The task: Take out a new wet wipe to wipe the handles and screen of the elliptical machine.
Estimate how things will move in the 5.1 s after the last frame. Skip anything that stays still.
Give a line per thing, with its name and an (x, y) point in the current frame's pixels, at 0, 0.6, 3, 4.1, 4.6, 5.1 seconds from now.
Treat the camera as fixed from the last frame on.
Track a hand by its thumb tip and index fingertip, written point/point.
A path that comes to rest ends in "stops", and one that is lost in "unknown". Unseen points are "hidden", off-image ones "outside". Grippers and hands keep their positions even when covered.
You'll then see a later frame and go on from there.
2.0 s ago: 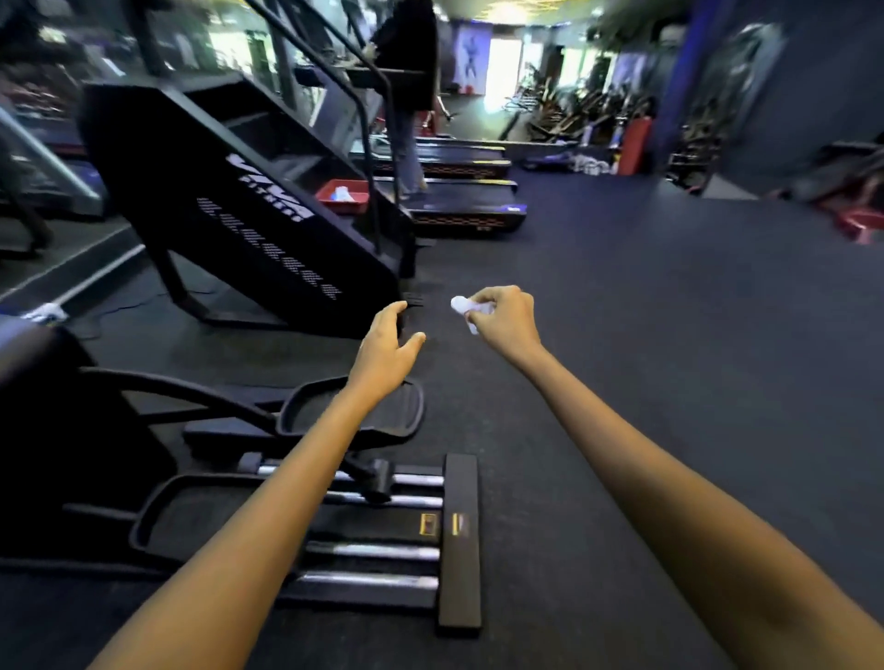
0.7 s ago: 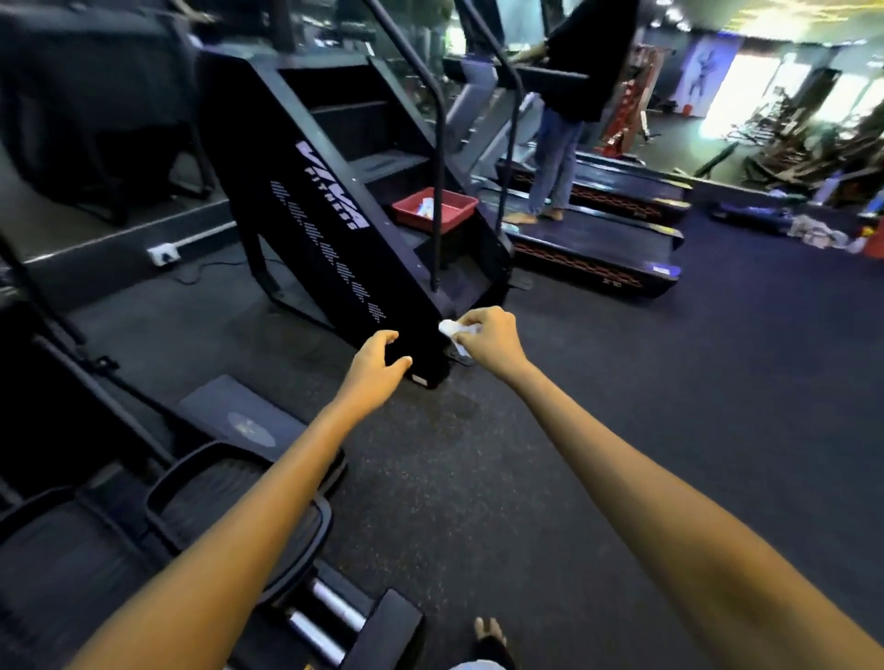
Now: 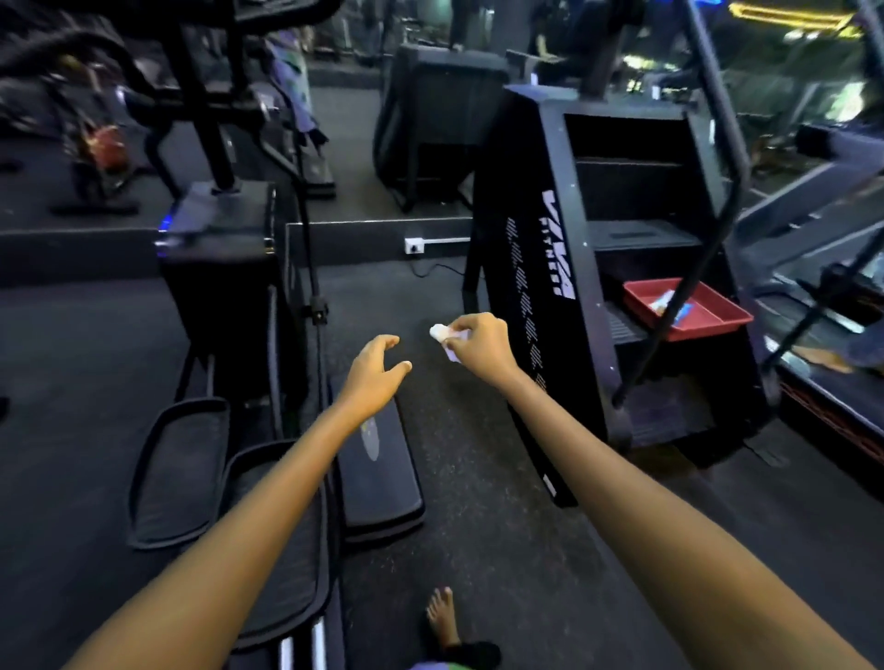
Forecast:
white wet wipe: (446, 338) (337, 183) outside outside outside outside
left hand: (405, 357)/(394, 334) (311, 209)/(297, 196) outside outside outside outside
right hand: (441, 333)/(446, 345) (336, 182)/(339, 189) outside outside outside outside

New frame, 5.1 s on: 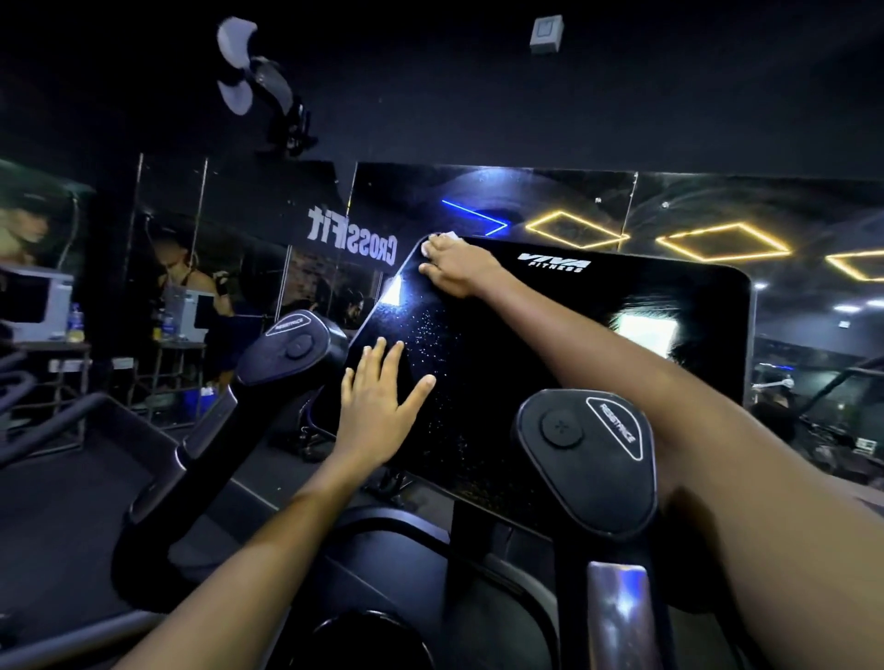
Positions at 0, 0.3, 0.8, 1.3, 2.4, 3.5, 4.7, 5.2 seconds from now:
white wet wipe: (441, 240) (412, 287) (422, 278) (366, 354) (444, 305) (412, 381) (481, 457) (491, 473)
left hand: (424, 375)/(394, 336) (425, 380)/(397, 340) (372, 456)/(382, 421) (282, 421)/(301, 336) (272, 417)/(284, 341) (272, 419)/(286, 343) (332, 393)/(330, 318) (348, 398)/(330, 321)
right hand: (427, 267)/(436, 251) (422, 304)/(404, 289) (414, 301)/(406, 284) (379, 371)/(357, 359) (423, 338)/(426, 317) (387, 413)/(396, 378) (554, 472)/(536, 447) unknown

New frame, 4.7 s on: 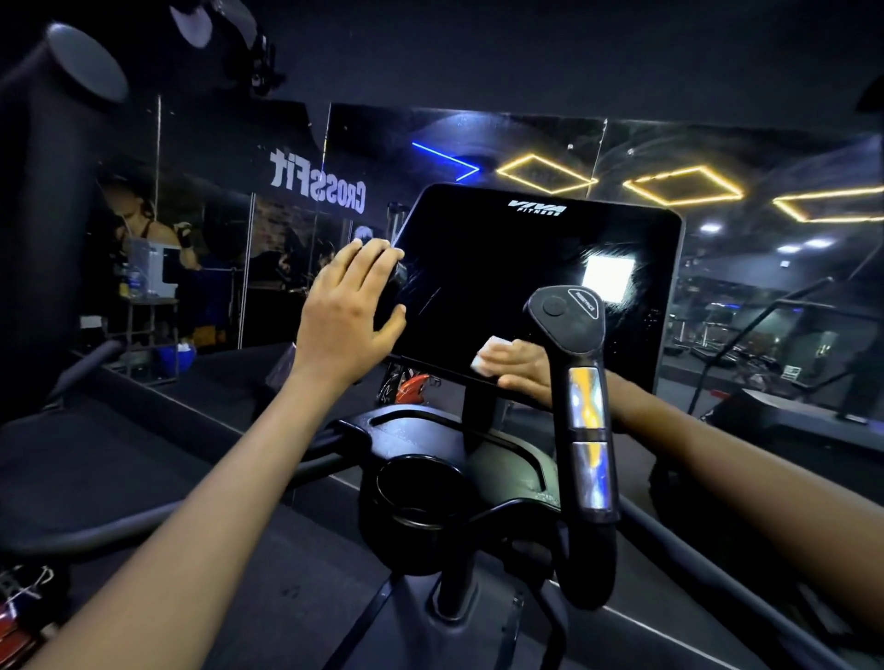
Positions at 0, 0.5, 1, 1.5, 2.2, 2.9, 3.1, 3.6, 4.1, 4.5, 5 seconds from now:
white wet wipe: (489, 354) (498, 360) (509, 369) (587, 362) (635, 254) (621, 370) (596, 411) (625, 380) (594, 356) (590, 327) (608, 288)
left hand: (397, 301)/(389, 250) (409, 304)/(391, 252) (407, 312)/(388, 255) (535, 297)/(495, 270) (613, 323)/(600, 295) (629, 325)/(605, 294) (632, 323)/(604, 294) (625, 328)/(601, 297) (615, 327)/(598, 296) (579, 335)/(574, 276) (405, 297)/(396, 245)

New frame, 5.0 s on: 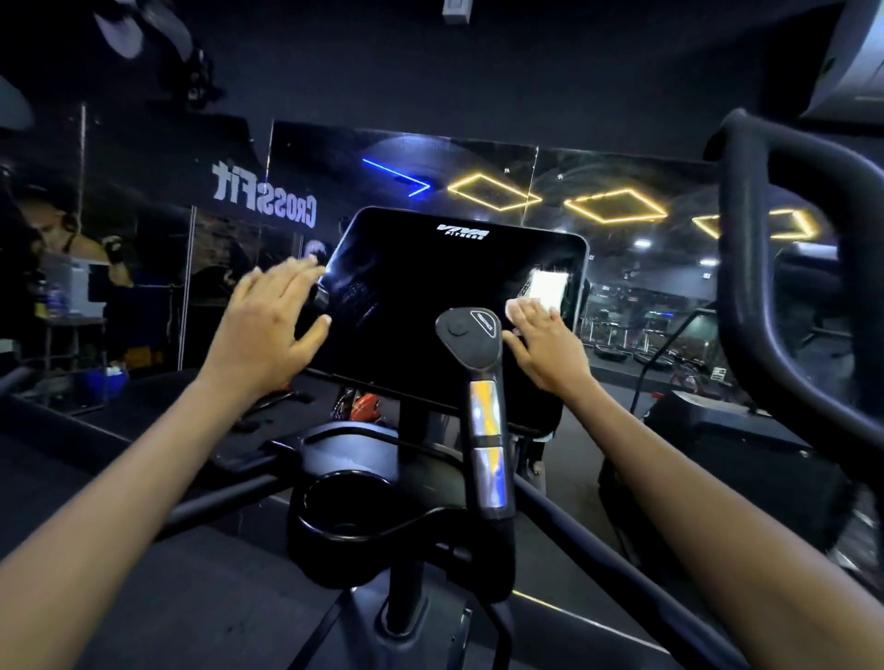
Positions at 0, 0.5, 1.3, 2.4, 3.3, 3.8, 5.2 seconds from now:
white wet wipe: (521, 307) (461, 281) (358, 254) (415, 317) (467, 331) (507, 342) (510, 413)
left hand: (324, 321)/(316, 271) (304, 323)/(307, 276) (273, 353)/(244, 309) (403, 340)/(376, 304) (407, 346)/(384, 315) (341, 370)/(349, 333) (354, 446)/(336, 377)
right hand: (501, 327)/(513, 294) (436, 315)/(452, 302) (339, 279)/(350, 256) (432, 361)/(423, 332) (469, 347)/(461, 319) (492, 372)/(487, 349) (531, 433)/(495, 409)

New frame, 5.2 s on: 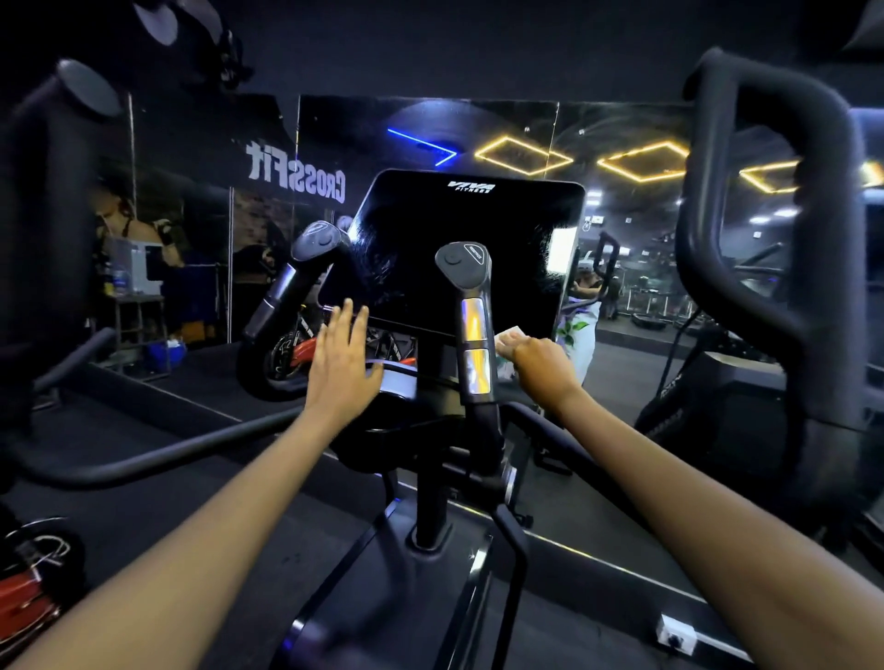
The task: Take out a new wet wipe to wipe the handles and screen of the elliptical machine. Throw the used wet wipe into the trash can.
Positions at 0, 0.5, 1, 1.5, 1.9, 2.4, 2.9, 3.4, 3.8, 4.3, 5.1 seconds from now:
white wet wipe: (508, 340) (436, 315) (379, 307) (485, 351) (509, 528) outside outside hidden hidden hidden hidden
left hand: (376, 365)/(359, 309) (391, 413)/(372, 386) (384, 413)/(369, 389) (380, 449)/(357, 406) (351, 586)/(319, 542) outside unknown
right hand: (525, 355)/(495, 338) (467, 318)/(460, 306) (411, 330)/(394, 336) (500, 347)/(490, 340) (511, 523)/(510, 537) outside outside unknown

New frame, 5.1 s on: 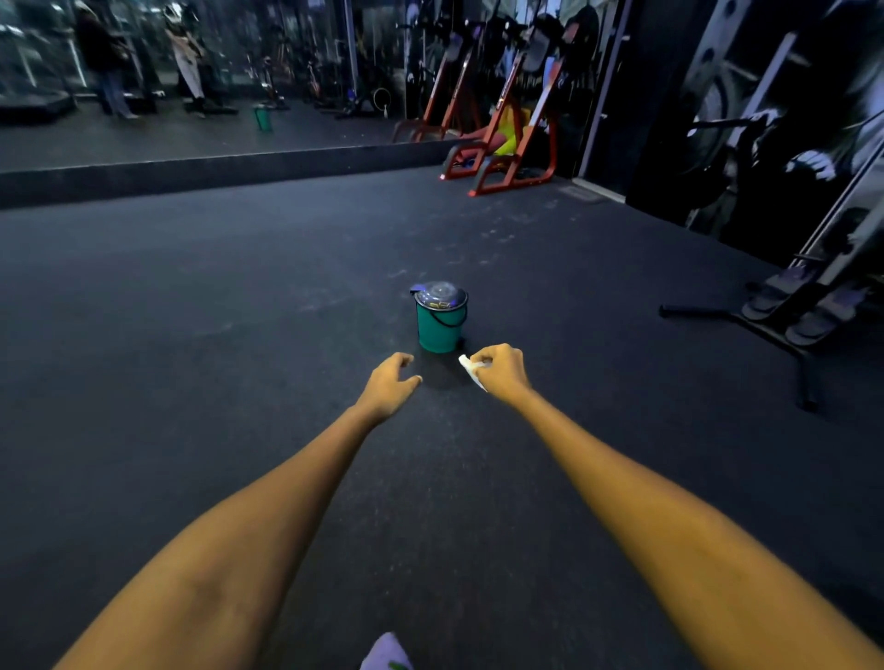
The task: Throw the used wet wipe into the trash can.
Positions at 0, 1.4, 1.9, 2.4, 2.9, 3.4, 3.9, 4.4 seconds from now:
white wet wipe: (471, 369) (499, 188) (482, 177) (464, 181) (458, 190) (462, 204) (460, 215) (455, 233)
left hand: (418, 379)/(409, 361) (483, 192)/(474, 189) (468, 182)/(458, 180) (452, 188)/(442, 187) (453, 201)/(443, 202) (457, 215)/(447, 217) (456, 225)/(446, 228) (454, 239)/(445, 244)
right hand: (469, 364)/(480, 381) (495, 183)/(504, 192) (478, 174)/(487, 179) (462, 179)/(468, 183) (458, 186)/(459, 191) (462, 201)/(463, 205) (459, 212)/(459, 215) (454, 230)/(455, 234)

